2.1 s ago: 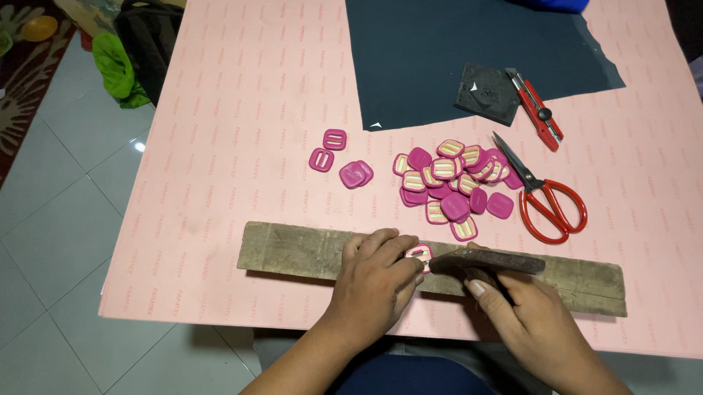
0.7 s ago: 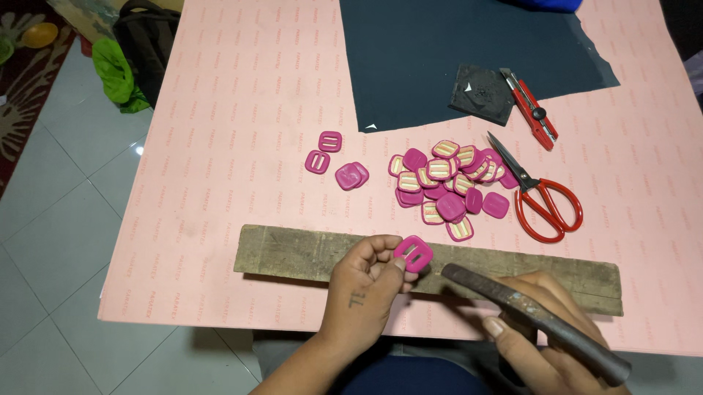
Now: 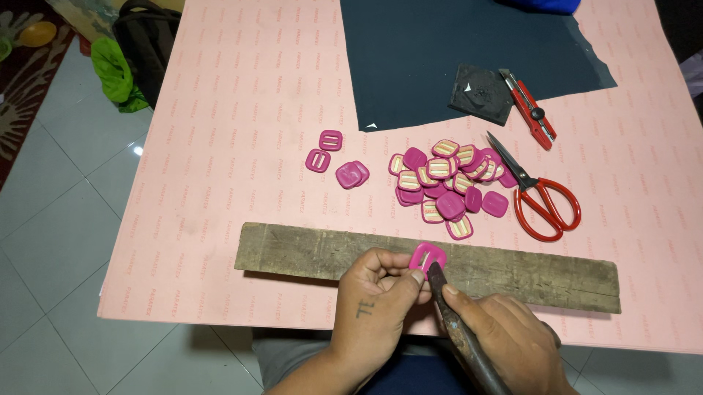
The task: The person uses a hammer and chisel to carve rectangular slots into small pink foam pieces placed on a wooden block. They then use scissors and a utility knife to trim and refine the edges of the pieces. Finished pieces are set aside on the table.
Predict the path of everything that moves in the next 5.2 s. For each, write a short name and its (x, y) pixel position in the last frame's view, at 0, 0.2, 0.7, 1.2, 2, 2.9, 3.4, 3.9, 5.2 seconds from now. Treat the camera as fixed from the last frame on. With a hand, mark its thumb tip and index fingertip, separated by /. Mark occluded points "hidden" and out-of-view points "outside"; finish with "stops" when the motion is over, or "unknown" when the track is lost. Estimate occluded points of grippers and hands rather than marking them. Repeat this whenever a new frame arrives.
metal hammer with wooden handle: (467, 335) (480, 335) (496, 331) (469, 336) (509, 314) (495, 334) (468, 350) (477, 340) (486, 272)
pink slotted buckle piece: (427, 260) (431, 271) (423, 265) (430, 270) (445, 281) (425, 288) (426, 283) (432, 284) (409, 258)
left hand: (415, 272)/(414, 263) (418, 284)/(422, 277) (409, 272)/(412, 267) (411, 277)/(420, 271) (429, 282)/(439, 279) (419, 296)/(429, 284) (415, 289)/(423, 278) (417, 291)/(420, 280) (403, 280)/(402, 272)
right hand: (454, 324)/(455, 284) (456, 332)/(460, 288) (459, 326)/(466, 273) (450, 323)/(448, 282) (473, 317)/(469, 279) (460, 334)/(454, 295) (445, 343)/(447, 302) (446, 331)/(449, 289) (479, 297)/(485, 271)

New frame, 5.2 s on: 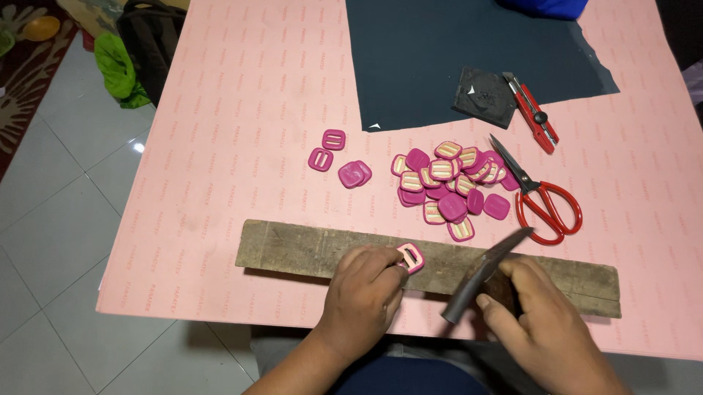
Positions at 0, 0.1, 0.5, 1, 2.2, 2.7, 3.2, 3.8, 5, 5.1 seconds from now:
metal hammer with wooden handle: (487, 274) (490, 264) (458, 276) (462, 273) (462, 273) (477, 279) (496, 276) (472, 261) (468, 275) (469, 274)
pink slotted buckle piece: (410, 259) (410, 261) (408, 258) (406, 259) (409, 259) (434, 281) (431, 262) (427, 258) (424, 264) (423, 265)
left hand: (403, 281)/(403, 272) (392, 283)/(401, 269) (403, 281)/(397, 274) (399, 280)/(398, 271) (400, 280)/(397, 271) (418, 300)/(408, 276) (422, 284)/(421, 259) (433, 283)/(426, 271) (425, 286)/(416, 276) (425, 286)/(417, 277)
right hand: (479, 299)/(485, 274) (481, 296)/(493, 265) (442, 292)/(444, 255) (450, 291)/(450, 254) (448, 290)/(444, 257) (461, 294)/(465, 258) (476, 295)/(488, 280) (459, 277)/(457, 256) (449, 291)/(454, 256) (450, 288)/(454, 256)

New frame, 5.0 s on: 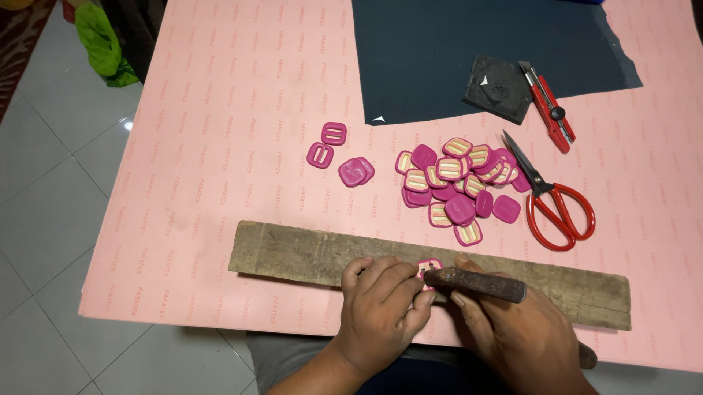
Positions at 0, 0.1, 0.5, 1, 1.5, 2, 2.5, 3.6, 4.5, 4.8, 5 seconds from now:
metal hammer with wooden handle: (476, 284) (476, 283) (480, 281) (483, 273) (478, 289) (478, 286) (476, 284) (477, 355) (486, 366) stops
pink slotted buckle piece: (429, 272) (428, 272) (428, 273) (429, 277) (420, 257) (379, 208) (346, 129) stops
pink slotted buckle piece: (353, 172) (353, 172) (353, 172) (353, 172) (353, 172) (353, 172) (353, 169) (428, 271) (422, 294) (433, 293) (440, 306)
left hand: (429, 294)/(421, 283) (429, 294)/(421, 285) (429, 296)/(421, 287) (430, 294)/(420, 281) (406, 258)/(408, 254) (364, 198)/(368, 190) (356, 170)/(346, 155) (417, 282)/(417, 277) (407, 289)/(413, 293) (415, 293)/(419, 293) (422, 307)/(425, 302)
right hand: (454, 300)/(462, 264) (455, 297)/(461, 263) (455, 292)/(463, 259) (458, 282)/(464, 251) (470, 300)/(462, 260) (464, 295)/(462, 260) (462, 295)/(464, 261) (458, 340)/(455, 299) (449, 345)/(460, 313) (457, 345)/(457, 316) (447, 349)/(452, 316)

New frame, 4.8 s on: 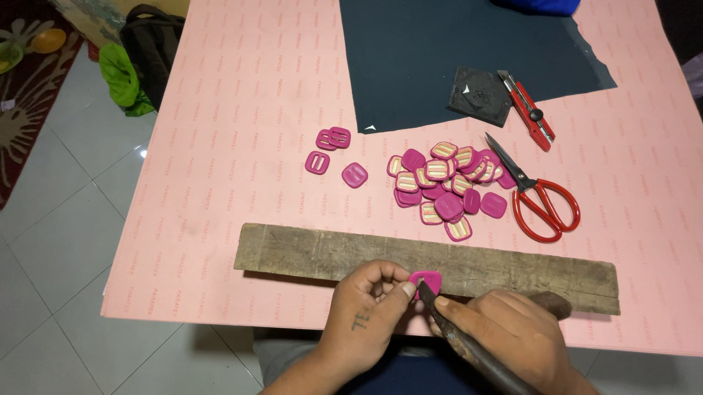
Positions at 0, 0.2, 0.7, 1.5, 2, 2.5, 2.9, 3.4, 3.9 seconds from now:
metal hammer with wooden handle: (469, 343) (471, 349) (476, 336) (466, 340) (465, 341) (468, 345) (465, 350) (508, 342) (489, 316)
pink slotted buckle piece: (425, 284) (431, 296) (411, 272) (417, 277) (425, 278) (428, 294) (427, 298) (414, 259) (410, 258)
left hand: (409, 286)/(413, 286) (415, 298)/(418, 294) (404, 289)/(399, 251) (405, 286)/(412, 285) (415, 282)/(415, 286) (411, 287)/(418, 295) (412, 294)/(418, 304) (407, 282)/(406, 268) (404, 274)/(405, 256)
right hand: (447, 329)/(443, 300) (438, 334)/(440, 301) (439, 325)/(446, 294) (437, 331)/(439, 290) (436, 329)/(442, 291) (435, 335)/(444, 301) (438, 336)/(443, 304) (463, 348)/(490, 329) (471, 326)/(480, 291)

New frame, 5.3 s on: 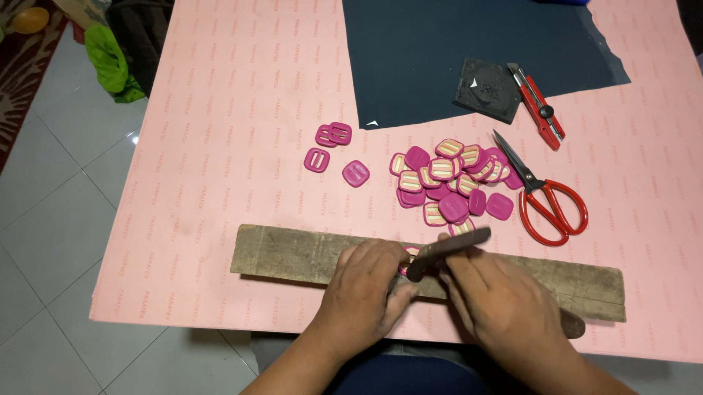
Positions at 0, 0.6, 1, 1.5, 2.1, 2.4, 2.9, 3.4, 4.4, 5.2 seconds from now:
metal hammer with wooden handle: (450, 251) (498, 249) (493, 257) (476, 248) (448, 228) (435, 226) (450, 261) (484, 248) (462, 335) (469, 334)
pink slotted buckle piece: (410, 261) (414, 263) (410, 256) (406, 266) (400, 257) (397, 262) (398, 261) (402, 259) (418, 263) (422, 272)
left hand: (412, 291)/(404, 255) (427, 280)/(407, 235) (423, 288)/(396, 242) (392, 289)/(414, 254) (400, 280)/(395, 273) (402, 277)/(389, 253) (386, 273)/(386, 247) (407, 283)/(390, 231) (406, 272)/(408, 263) (406, 275)/(414, 269)
right hand: (444, 279)/(447, 255) (486, 281)/(495, 264) (482, 284)/(482, 266) (472, 278)/(474, 257) (445, 246)/(436, 225) (426, 239)/(420, 204) (439, 288)/(435, 258) (478, 278)/(474, 258) (449, 328)/(448, 284) (452, 328)/(456, 281)

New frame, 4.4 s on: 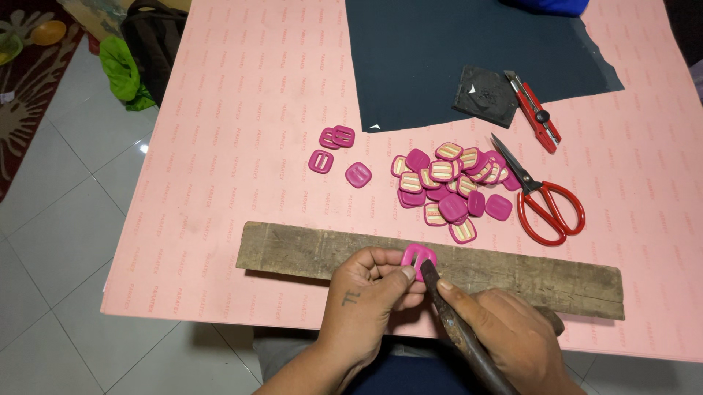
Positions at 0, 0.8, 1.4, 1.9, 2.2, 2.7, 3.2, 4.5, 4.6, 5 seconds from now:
metal hammer with wooden handle: (461, 329) (468, 329) (461, 335) (465, 338) (468, 341) (467, 338) (476, 343) (482, 280) (498, 276) (453, 276)
pink slotted buckle piece: (418, 261) (422, 271) (429, 274) (428, 291) (422, 285) (424, 291) (420, 294) (410, 260) stops
left hand: (407, 270)/(409, 261) (407, 273)/(415, 267) (412, 282)/(418, 277) (414, 295)/(421, 285) (408, 292)/(414, 274) (410, 299)/(424, 288) (408, 297)/(420, 278) (404, 275)/(402, 268) (403, 287)/(404, 276) (404, 286)/(402, 273)
right hand: (449, 323)/(447, 280) (452, 324)/(455, 277) (446, 327)/(440, 282) (446, 338)/(435, 297) (451, 335)/(444, 297) (442, 334)/(440, 295) (456, 341)/(449, 305) (479, 301)/(486, 273) (477, 302)/(486, 283) (435, 289)/(437, 253)

